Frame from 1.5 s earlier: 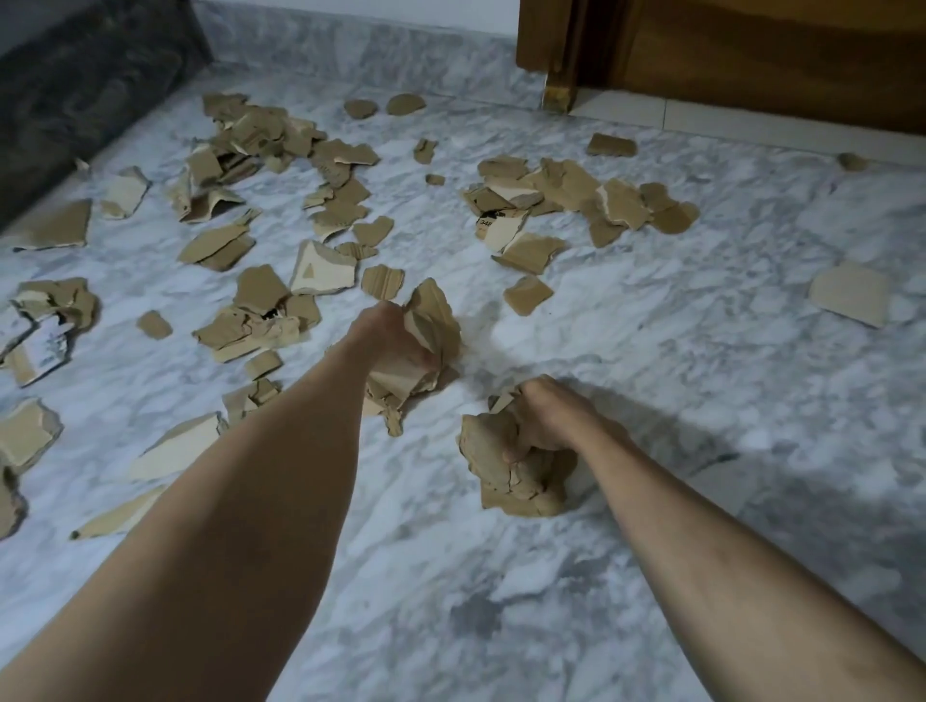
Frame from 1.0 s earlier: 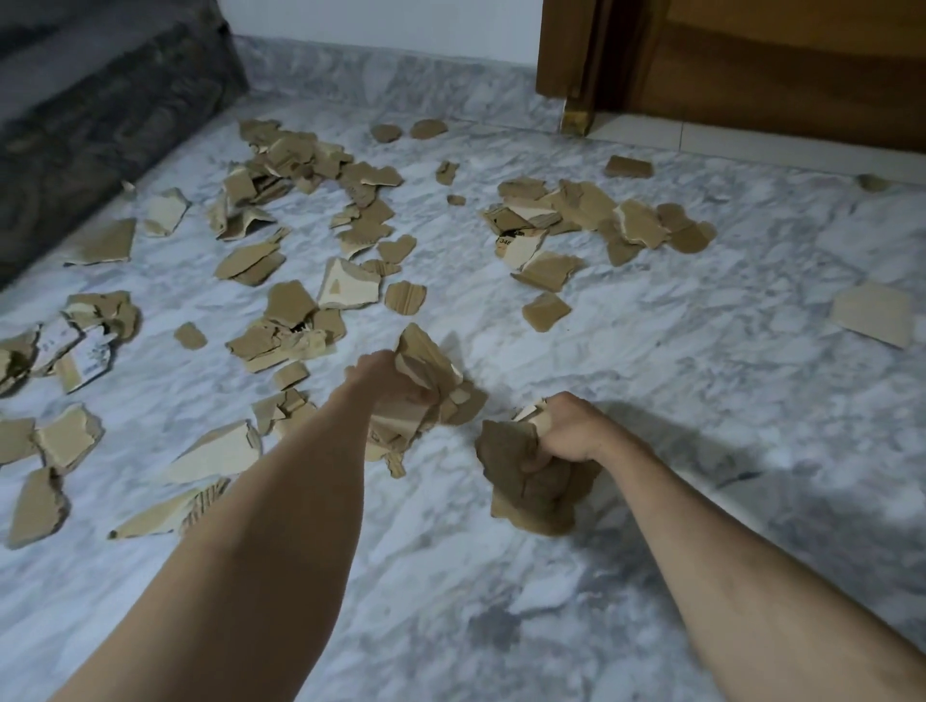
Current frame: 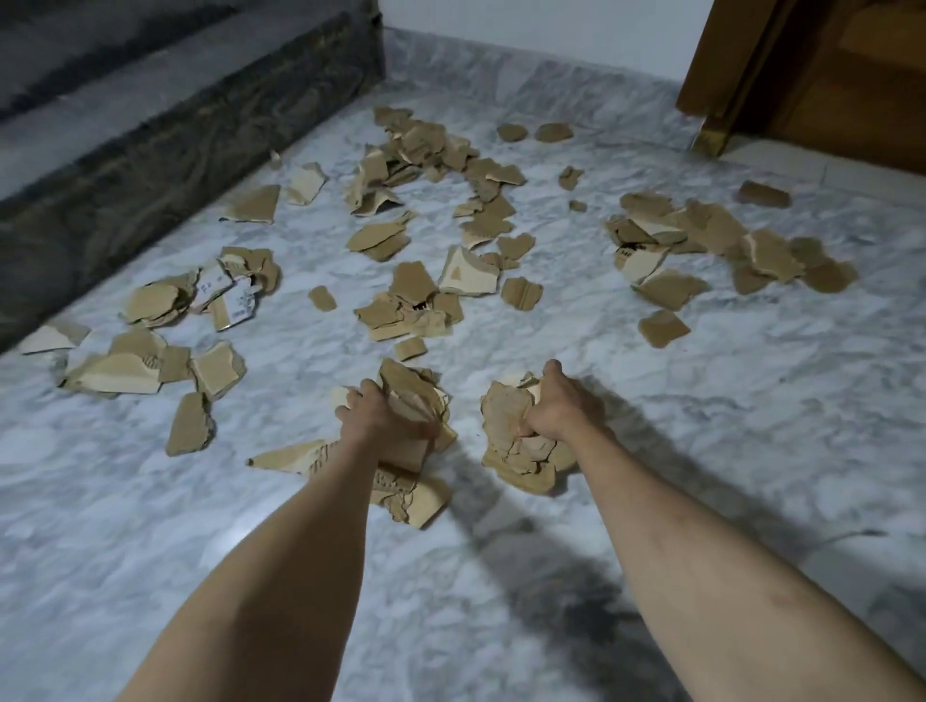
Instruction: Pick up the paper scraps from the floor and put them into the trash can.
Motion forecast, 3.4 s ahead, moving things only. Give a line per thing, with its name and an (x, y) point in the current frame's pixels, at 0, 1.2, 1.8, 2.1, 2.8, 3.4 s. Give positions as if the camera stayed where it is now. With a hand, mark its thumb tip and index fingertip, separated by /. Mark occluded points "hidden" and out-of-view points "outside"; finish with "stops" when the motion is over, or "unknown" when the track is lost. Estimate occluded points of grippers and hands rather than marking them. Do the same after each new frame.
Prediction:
bunch of brown cardboard scraps: (408, 427) (481, 434) (462, 484) (464, 486) (465, 392) (561, 320)
bunch of brown cardboard scraps: (521, 431) (668, 329) (642, 362) (632, 396) (596, 468) (662, 314)
left hand: (439, 424)/(377, 396) (510, 414)/(471, 416) (489, 458)/(421, 480) (493, 455)/(421, 481) (472, 383)/(437, 381) (616, 300)/(549, 324)
right hand: (518, 434)/(549, 373) (657, 310)/(687, 301) (632, 353)/(672, 324) (624, 384)/(634, 346) (595, 432)/(575, 414) (653, 304)/(660, 297)

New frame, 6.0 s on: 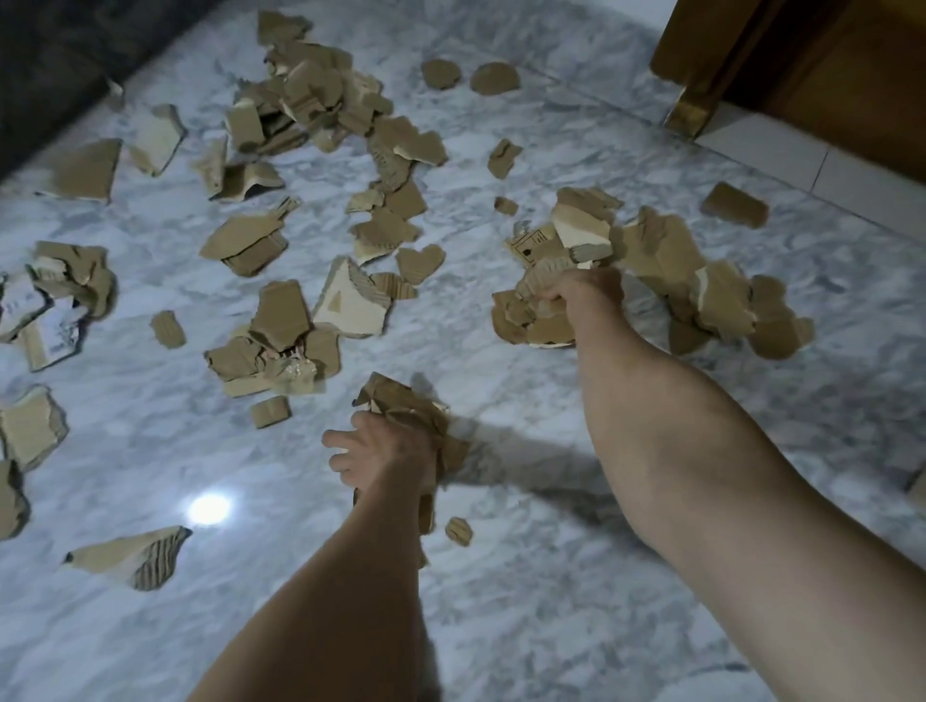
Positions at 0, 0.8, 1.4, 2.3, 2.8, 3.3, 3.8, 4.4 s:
bunch of brown cardboard scraps: (411, 441) (471, 363) (519, 375) (455, 401) (693, 350) (798, 418) (799, 421) hidden
bunch of brown cardboard scraps: (538, 301) (596, 422) (681, 394) (552, 407) (808, 418) (910, 508) (900, 514) hidden
left hand: (400, 429)/(369, 431) (511, 358)/(472, 329) (548, 396)/(518, 341) (491, 395)/(473, 374) (738, 344)/(707, 321) (862, 445)/(821, 384) (889, 437)/(806, 385) unknown
right hand: (539, 294)/(576, 292) (574, 417)/(579, 378) (664, 394)/(674, 367) (551, 391)/(558, 355) (810, 406)/(820, 392) outside (915, 494)/outside unknown

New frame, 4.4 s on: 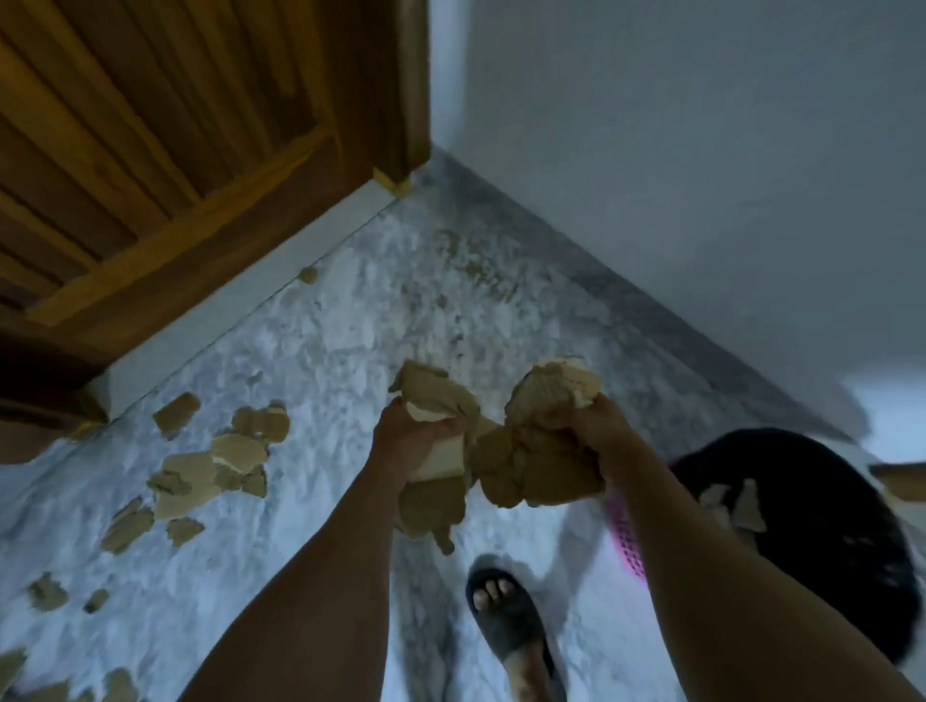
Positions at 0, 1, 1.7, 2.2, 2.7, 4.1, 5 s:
bunch of brown cardboard scraps: (434, 452) (781, 541) hidden hidden hidden hidden hidden
bunch of brown cardboard scraps: (540, 439) (836, 548) hidden hidden hidden hidden hidden
stack of flat cardboard scraps: (217, 463) (217, 463) (217, 463) (217, 463) (217, 463) (215, 460) (192, 481)
left hand: (475, 417)/(437, 400) (790, 533)/(757, 522) (422, 412)/(400, 419) (204, 429)/(180, 454) (240, 407)/(186, 453) (224, 441)/(165, 454) (190, 484)/(182, 479)
right hand: (533, 417)/(545, 399) (866, 549)/(854, 547) (445, 396)/(458, 371) (211, 406)/(226, 370) (263, 356)/(274, 325) (250, 454)/(210, 414) (203, 478)/(187, 476)

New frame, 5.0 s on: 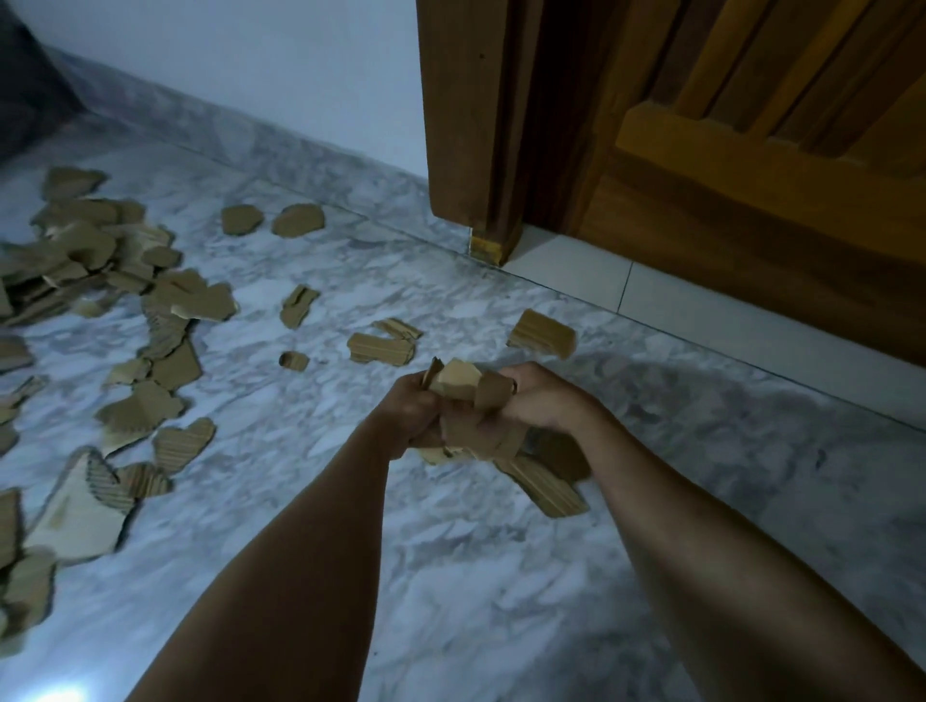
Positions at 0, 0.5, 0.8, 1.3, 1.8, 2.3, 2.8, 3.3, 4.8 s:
stack of flat cardboard scraps: (470, 412) (421, 391) (426, 374) (437, 385) (434, 403) (430, 450) (425, 465) (334, 485) outside
bunch of small corrugated cardboard scraps: (547, 475) (547, 475) (539, 488) (520, 440) (513, 432) (528, 332) (488, 353) (428, 375) (399, 465)
left hand: (462, 408)/(463, 391) (423, 383)/(419, 367) (426, 364)/(401, 332) (431, 373)/(404, 351) (431, 398)/(415, 374) (425, 437)/(389, 403) (412, 457)/(393, 431) (313, 483)/(311, 474) outside
right hand: (477, 424)/(475, 401) (540, 408)/(543, 393) (522, 493)/(535, 428) (503, 427)/(551, 396) (488, 449)/(534, 416) (514, 345)/(551, 306) (474, 376)/(500, 322) (430, 407)/(437, 351) (407, 466)/(421, 439)

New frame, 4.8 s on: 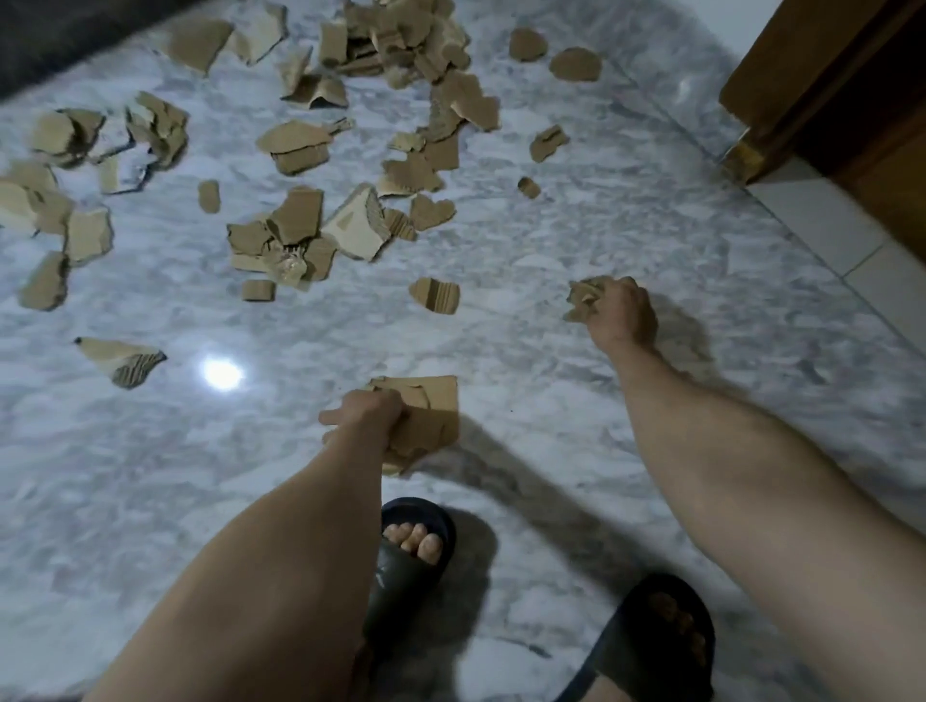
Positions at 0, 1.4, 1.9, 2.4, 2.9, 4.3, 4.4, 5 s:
stack of flat cardboard scraps: (414, 420) (447, 398) (405, 341) (353, 310) (349, 280) (370, 241) (353, 230) (335, 220)
bunch of small corrugated cardboard scraps: (587, 300) (495, 299) (469, 301) (434, 279) (425, 290) (441, 253) (424, 219) (395, 171)
left hand: (402, 410)/(385, 424) (469, 419)/(450, 423) (404, 347)/(384, 348) (337, 296)/(329, 303) (334, 256)/(327, 260) (352, 224)/(327, 214) (335, 214)/(329, 223) (318, 197)/(292, 216)
right hand: (586, 308)/(604, 295) (487, 317)/(502, 298) (476, 337)/(478, 322) (427, 303)/(448, 270) (430, 305)/(442, 282) (440, 285)/(451, 282) (423, 253)/(431, 240) (384, 202)/(409, 140)

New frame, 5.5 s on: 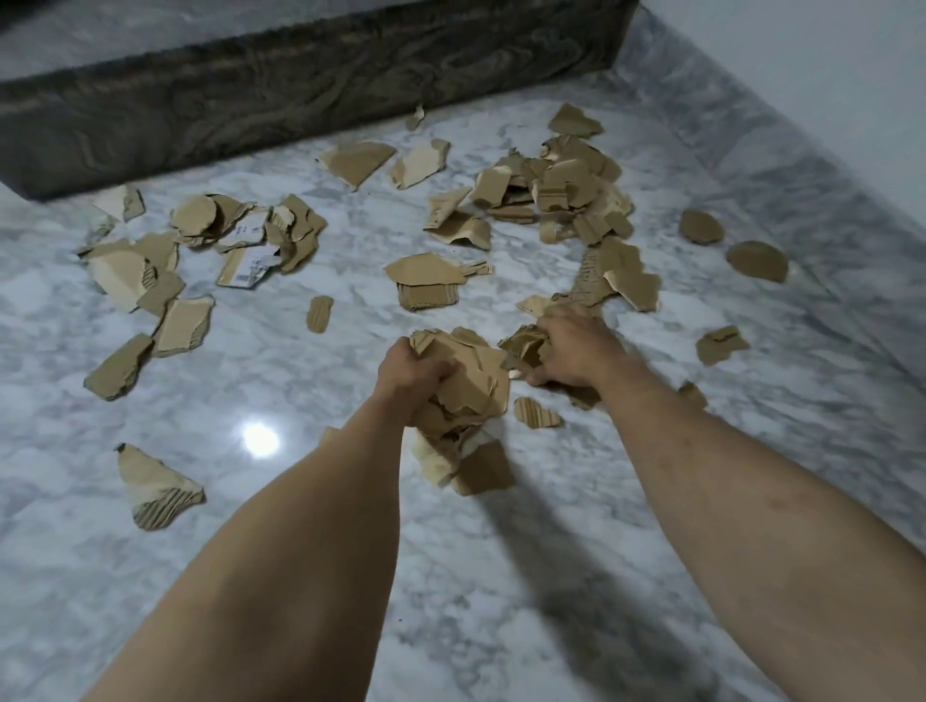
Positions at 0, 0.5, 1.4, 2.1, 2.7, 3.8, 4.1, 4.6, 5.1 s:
stack of flat cardboard scraps: (460, 382) (374, 385) (233, 460) (404, 449) (484, 439) (566, 460) (566, 463) (569, 412) (608, 397)
bunch of small corrugated cardboard scraps: (527, 349) (518, 330) (435, 399) (553, 384) (614, 341) (553, 340) (556, 335) (735, 300) (705, 358)
left hand: (462, 359)/(432, 353) (363, 366)/(352, 367) (215, 451)/(168, 466) (383, 433)/(355, 434) (473, 415)/(468, 412) (557, 413)/(502, 411) (557, 423)/(504, 411) (577, 383)/(548, 383) (598, 367)/(567, 362)
right hand: (526, 382)/(539, 328) (506, 366)/(514, 336) (448, 433)/(453, 354) (524, 409)/(600, 358) (600, 358)/(646, 336) (541, 348)/(599, 319) (549, 347)/(583, 322) (713, 322)/(720, 306) (717, 379)/(716, 327)

